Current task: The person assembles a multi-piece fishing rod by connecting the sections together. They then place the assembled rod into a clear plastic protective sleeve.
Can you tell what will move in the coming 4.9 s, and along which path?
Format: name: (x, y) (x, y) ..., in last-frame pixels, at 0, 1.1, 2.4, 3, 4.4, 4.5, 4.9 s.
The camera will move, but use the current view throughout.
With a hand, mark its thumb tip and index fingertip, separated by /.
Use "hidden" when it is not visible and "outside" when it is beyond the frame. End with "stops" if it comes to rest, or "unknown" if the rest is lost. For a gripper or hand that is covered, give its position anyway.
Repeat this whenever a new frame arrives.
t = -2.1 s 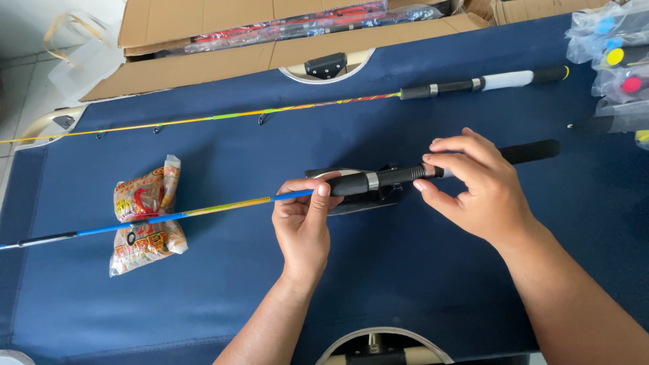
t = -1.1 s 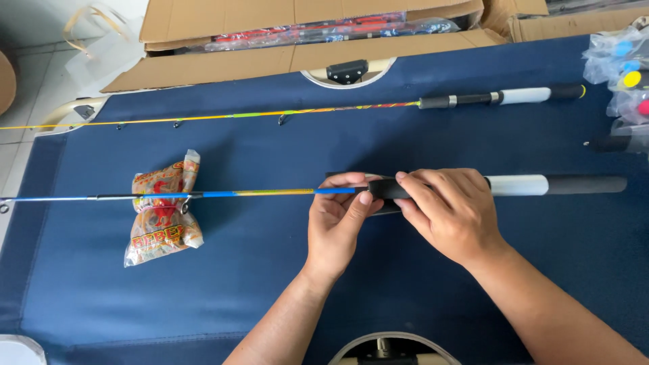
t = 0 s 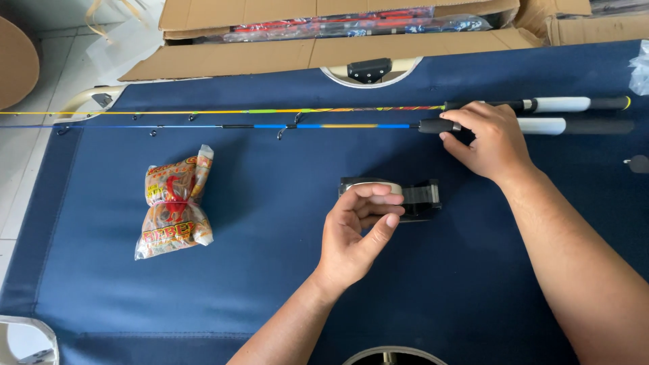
blue fishing rod with white and black grip: (355, 126) (356, 120) (354, 118) (355, 116) (357, 111) stops
yellow fishing rod: (330, 109) (330, 109) (327, 106) (329, 95) stops
right hand: (445, 133)/(443, 117) (453, 124)/(452, 110) (454, 120)/(450, 108) (453, 121)/(461, 95) (476, 113)/(478, 105) (476, 113)/(479, 102) (466, 116)/(479, 106)

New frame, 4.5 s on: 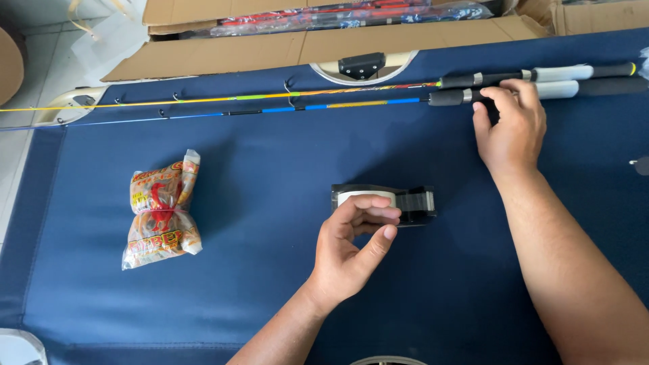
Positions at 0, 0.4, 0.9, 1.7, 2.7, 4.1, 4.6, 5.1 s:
blue fishing rod with white and black grip: (353, 104) (353, 105) (353, 105) (342, 84) stops
left hand: (392, 229)/(388, 205) (392, 228)/(388, 204) (391, 229)/(387, 204) (394, 226)/(389, 206) (423, 234)/(420, 216) (612, 132)/(591, 99) (643, 98)/(637, 87) (571, 110)/(567, 99)
right hand: (481, 105)/(484, 92) (470, 108)/(484, 96) (473, 106)/(486, 94) (468, 113)/(483, 96) (465, 189)/(473, 149) outside outside outside/(643, 122)

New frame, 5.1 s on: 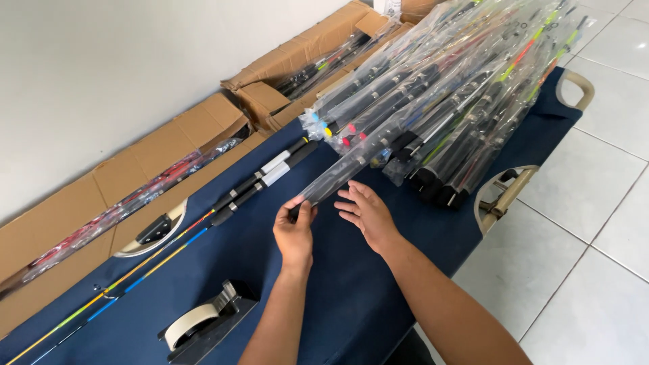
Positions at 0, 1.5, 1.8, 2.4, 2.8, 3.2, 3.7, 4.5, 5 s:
blue rod section with black handle: (390, 137) (310, 169) (294, 165) (297, 194) (285, 221) (282, 248) (282, 258) (274, 255) (240, 267)
thin blue rod tip section: hidden (312, 143) (293, 149) (289, 188) (288, 216) (294, 236) (285, 248) (271, 248) (264, 242)
clear plastic sleeve: (401, 127) (322, 150) (305, 148) (311, 178) (302, 205) (302, 229) (297, 243) (311, 223) (330, 193)
left hand: (306, 202)/(302, 196) (241, 318)/(238, 311) (217, 316)/(231, 314) (174, 332)/(194, 329) (125, 348)/(138, 362) outside outside outside outside
right hand: (352, 188)/(348, 184) (288, 214)/(284, 212) (282, 200)/(280, 200) (277, 223)/(270, 232) (256, 249)/(244, 246) (221, 280)/(215, 283) (230, 275)/(225, 277) (252, 244)/(248, 249) (291, 200)/(286, 205)

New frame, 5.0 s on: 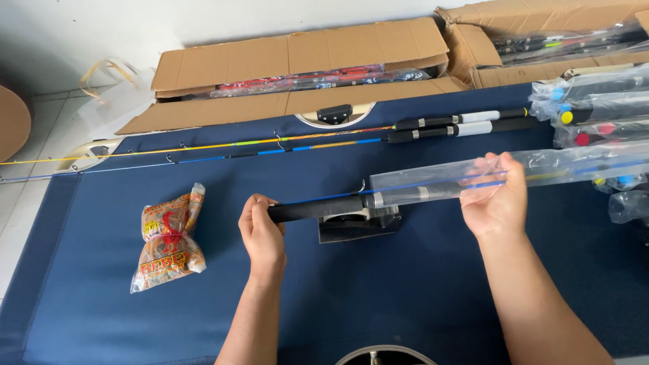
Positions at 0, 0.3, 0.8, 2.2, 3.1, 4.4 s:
blue rod section with black handle: (461, 189) (463, 189) (458, 185) (457, 199) (404, 231) (351, 242)
thin blue rod tip section: (477, 178) (479, 178) (479, 173) (477, 186) (424, 220) (381, 230)
clear plastic sleeve: (517, 170) (519, 174) (555, 156) (556, 181) (535, 201) (536, 197)
left hand: (262, 201)/(280, 212) (264, 203)/(281, 213) (260, 203)/(276, 211) (264, 199)/(281, 208) (349, 224)/(359, 225) (365, 231)/(371, 222)
right hand: (509, 154)/(491, 156) (488, 185)/(434, 169) (503, 153)/(488, 157) (429, 184)/(424, 188) (383, 219)/(377, 221) (402, 209)/(382, 207)

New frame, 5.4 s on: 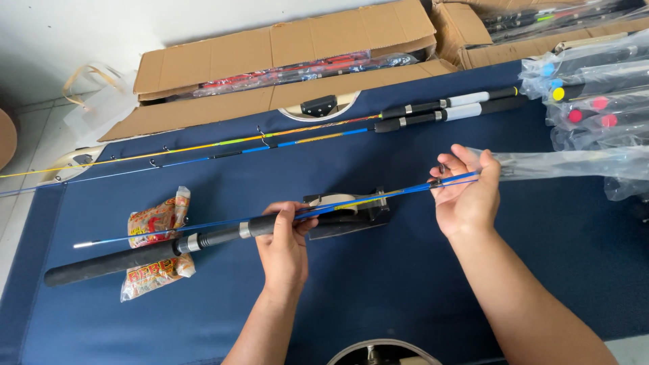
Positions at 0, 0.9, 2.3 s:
blue rod section with black handle: (279, 222) (273, 219) (315, 231)
thin blue rod tip section: (314, 207) (328, 200) (437, 180)
left hand: (287, 204)/(293, 208) (270, 203)/(273, 205) (321, 214)/(326, 215)
right hand: (488, 152)/(455, 148) (479, 192)/(396, 158) (379, 198)/(365, 198)

